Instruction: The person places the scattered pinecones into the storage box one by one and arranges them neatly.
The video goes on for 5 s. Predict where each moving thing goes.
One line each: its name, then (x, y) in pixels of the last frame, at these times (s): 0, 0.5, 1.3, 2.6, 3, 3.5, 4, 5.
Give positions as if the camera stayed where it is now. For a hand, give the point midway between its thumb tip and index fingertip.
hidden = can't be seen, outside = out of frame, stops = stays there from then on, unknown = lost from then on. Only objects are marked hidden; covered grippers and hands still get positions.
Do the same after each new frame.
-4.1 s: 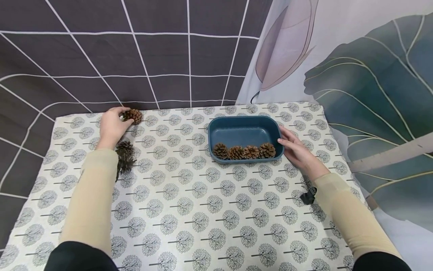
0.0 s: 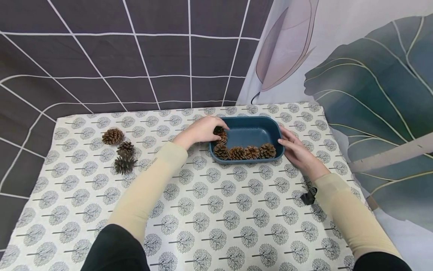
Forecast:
left hand: (227, 134) (228, 131) (211, 125) (150, 123) (134, 125) (119, 128) (113, 132) (111, 135)

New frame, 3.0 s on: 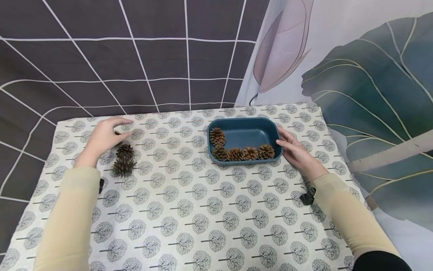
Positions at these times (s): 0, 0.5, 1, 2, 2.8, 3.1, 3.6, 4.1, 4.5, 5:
large brown pinecone: (112, 139) (112, 139) (112, 139) (112, 140) (115, 133) (125, 130) (145, 128) (166, 126) (184, 125) (206, 125)
left hand: (133, 127) (118, 131) (113, 135) (111, 138) (114, 132) (124, 129) (144, 126) (166, 125) (184, 124) (206, 123)

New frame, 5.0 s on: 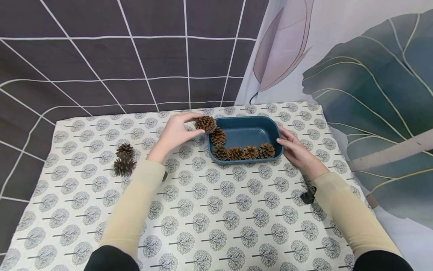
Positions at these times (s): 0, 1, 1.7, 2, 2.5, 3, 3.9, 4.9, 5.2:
large brown pinecone: (206, 124) (233, 130) (234, 136) stops
left hand: (206, 122) (237, 129) (239, 134) (238, 136) (238, 138) (237, 135) (227, 126) (175, 129) (152, 135)

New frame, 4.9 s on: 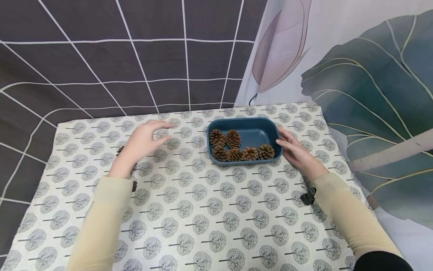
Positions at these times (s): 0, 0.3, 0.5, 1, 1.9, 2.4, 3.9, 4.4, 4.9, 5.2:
dark spiky pinecone: (124, 168) (124, 168) (124, 168) (124, 168) (123, 170) (128, 166) (213, 132) (241, 125) (253, 130) (254, 135)
left hand: (174, 131) (152, 137) (141, 141) (125, 156) (123, 169) (128, 166) (212, 131) (244, 123) (257, 129) (259, 134)

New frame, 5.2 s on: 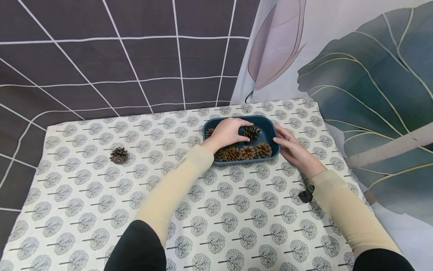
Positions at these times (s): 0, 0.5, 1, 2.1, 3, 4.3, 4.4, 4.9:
left hand: (255, 132) (251, 135) (247, 138) (218, 126) (147, 131) (120, 151) (120, 152) (123, 154)

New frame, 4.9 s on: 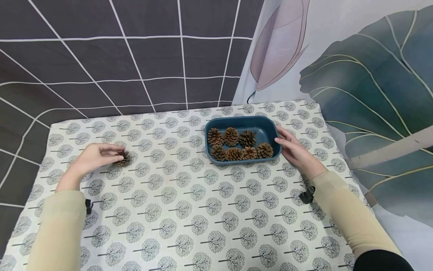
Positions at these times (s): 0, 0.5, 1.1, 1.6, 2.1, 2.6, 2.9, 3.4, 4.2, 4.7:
small dark pinecone: (122, 158) (134, 150) (164, 140) (188, 134) (212, 128) (239, 125) (250, 124) (263, 129) (266, 133) (263, 135)
left hand: (125, 152) (138, 146) (167, 136) (191, 131) (216, 125) (246, 122) (256, 119) (271, 124) (274, 132) (270, 133)

